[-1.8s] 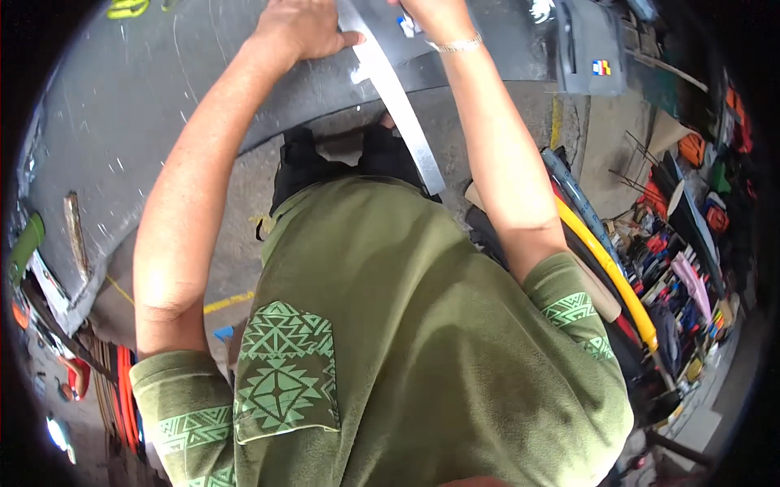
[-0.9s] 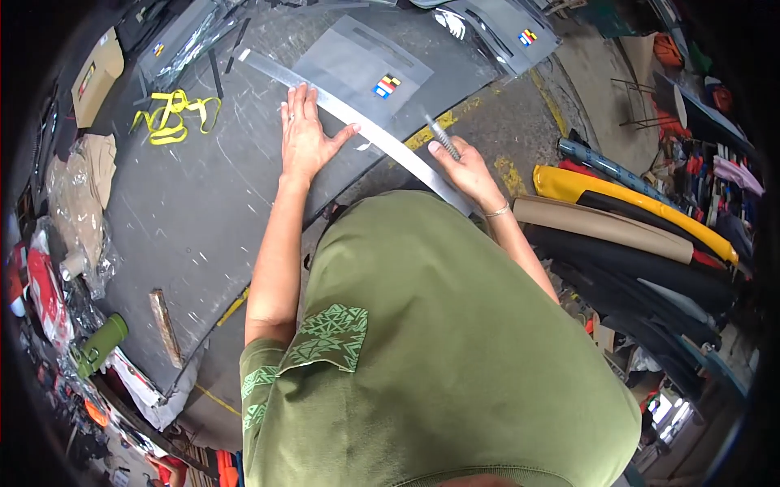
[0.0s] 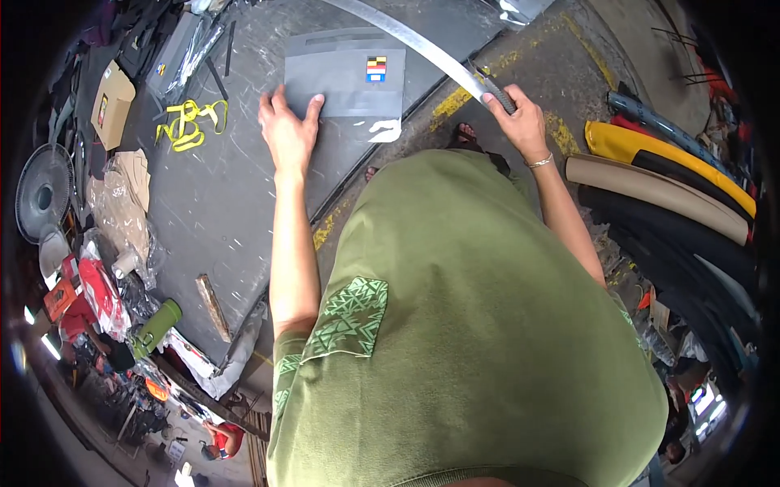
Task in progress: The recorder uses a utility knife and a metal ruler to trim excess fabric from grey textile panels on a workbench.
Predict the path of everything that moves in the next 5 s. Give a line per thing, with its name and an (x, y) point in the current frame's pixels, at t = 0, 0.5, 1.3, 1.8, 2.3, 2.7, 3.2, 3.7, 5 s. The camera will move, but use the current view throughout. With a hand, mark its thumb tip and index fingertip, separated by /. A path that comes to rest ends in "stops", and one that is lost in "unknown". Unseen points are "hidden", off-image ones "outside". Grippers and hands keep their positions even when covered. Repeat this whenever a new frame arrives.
long metal ruler: (420, 45) (442, 58) (449, 64) (411, 71) (371, 97) (362, 91) (362, 91) (364, 92) (354, 85)
utility knife: (494, 89) (494, 85) (510, 97) (468, 96) (421, 119) (430, 129) (423, 112) (423, 109) (429, 110)
grey textile panel with flag patch: (345, 80) (351, 86) (374, 64) (379, 70) (382, 39) stops
left hand: (323, 97)/(284, 86) (323, 120)/(308, 102) (360, 98)/(344, 77) (364, 96)/(333, 72) (357, 89)/(320, 65) (351, 82)/(320, 61) stops
right hand: (489, 99)/(509, 102) (490, 90)/(497, 89) (490, 100)/(498, 110) (452, 102)/(459, 100) (416, 126)/(428, 126) (426, 137)/(428, 141) (414, 125)/(418, 127) stops

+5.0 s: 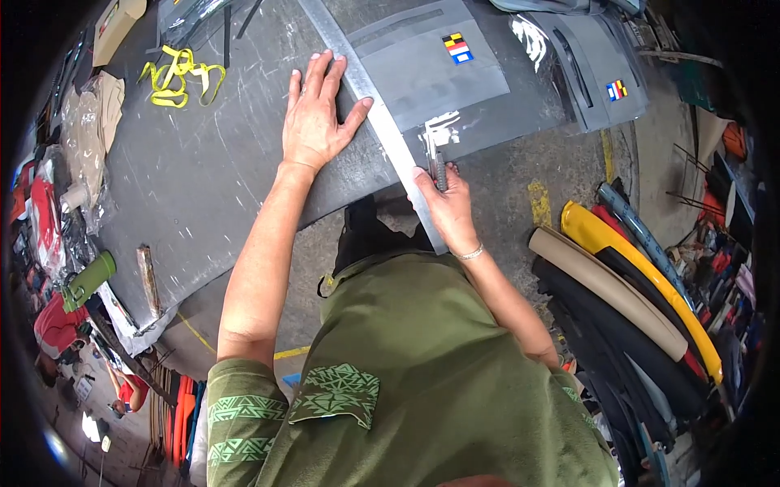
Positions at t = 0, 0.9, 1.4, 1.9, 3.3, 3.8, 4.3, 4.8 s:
long metal ruler: (373, 107) (378, 116) (378, 117) (377, 117) (396, 129) (411, 131) hidden hidden
utility knife: (438, 164) (438, 163) (437, 163) (437, 164) (430, 152) (427, 147) (403, 146) (415, 143)
right hand: (419, 173)/(419, 178) (417, 175)/(417, 180) (417, 174)/(421, 182) (416, 175)/(419, 183) (440, 175)/(446, 140) (434, 164)/(427, 128) stops

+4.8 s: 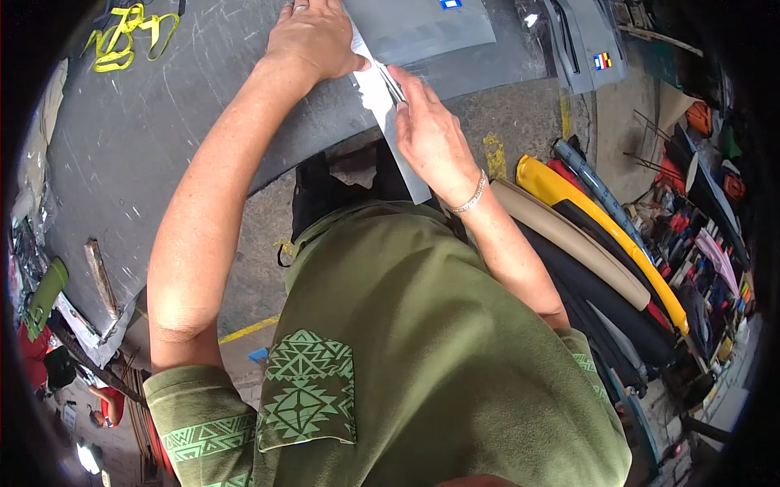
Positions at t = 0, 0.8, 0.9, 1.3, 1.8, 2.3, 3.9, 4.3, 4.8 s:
long metal ruler: hidden hidden (371, 83) (380, 80) (370, 86) (376, 91) (378, 100) stops
utility knife: (392, 85) (411, 82) (394, 85) (442, 79) (475, 48) (391, 36) (373, 51) stops
right hand: (407, 110)/(402, 70) (418, 110)/(407, 73) (415, 111)/(403, 74) (426, 93)/(420, 49) (454, 38)/(456, 36) outside outside stops

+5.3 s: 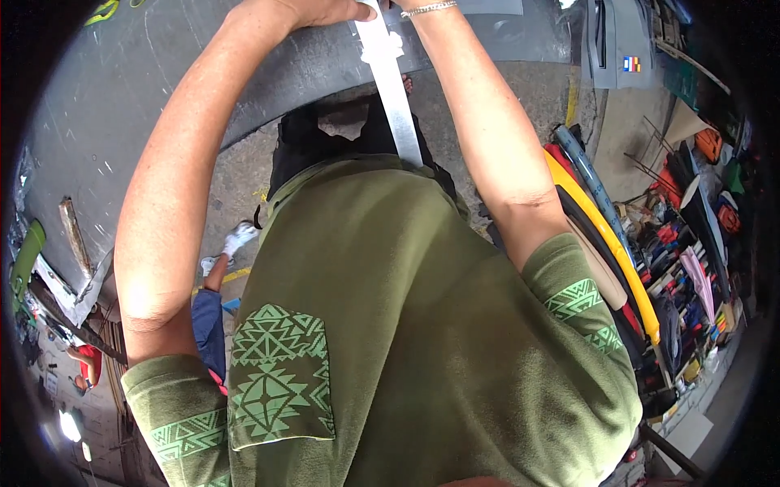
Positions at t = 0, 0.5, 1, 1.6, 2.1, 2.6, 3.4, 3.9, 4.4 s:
long metal ruler: (391, 62) (392, 64) (387, 15) (378, 1) outside outside outside outside (356, 11)
utility knife: outside outside outside (466, 85) (443, 58) (492, 95) (522, 101) (435, 88) (384, 91)
grey textile panel with flag patch: (487, 9) (487, 9) (487, 9) (487, 9) (487, 9) outside (423, 5) (453, 8) (453, 8)
right hand: outside outside outside (479, 124)/(469, 75) (431, 77)/(439, 74) (484, 100)/(499, 91) (507, 92)/(501, 112) (423, 91)/(428, 92) (379, 106)/(401, 66)

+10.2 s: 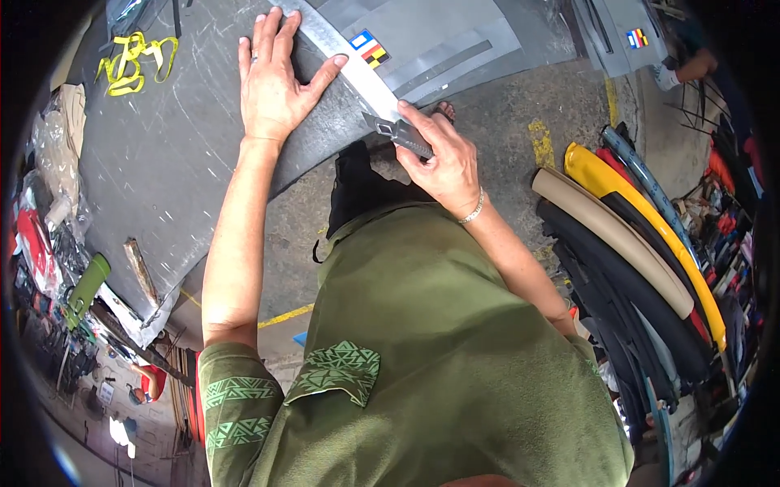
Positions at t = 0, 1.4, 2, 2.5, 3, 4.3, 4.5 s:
utility knife: (402, 134) (405, 137) (405, 135) (405, 134) (411, 130) (356, 39) (356, 40)
right hand: (407, 148)/(406, 104) (410, 150)/(405, 106) (409, 147)/(406, 104) (405, 145)/(404, 103) (414, 141)/(415, 103) (382, 61)/(364, 25) (381, 61)/(362, 22)

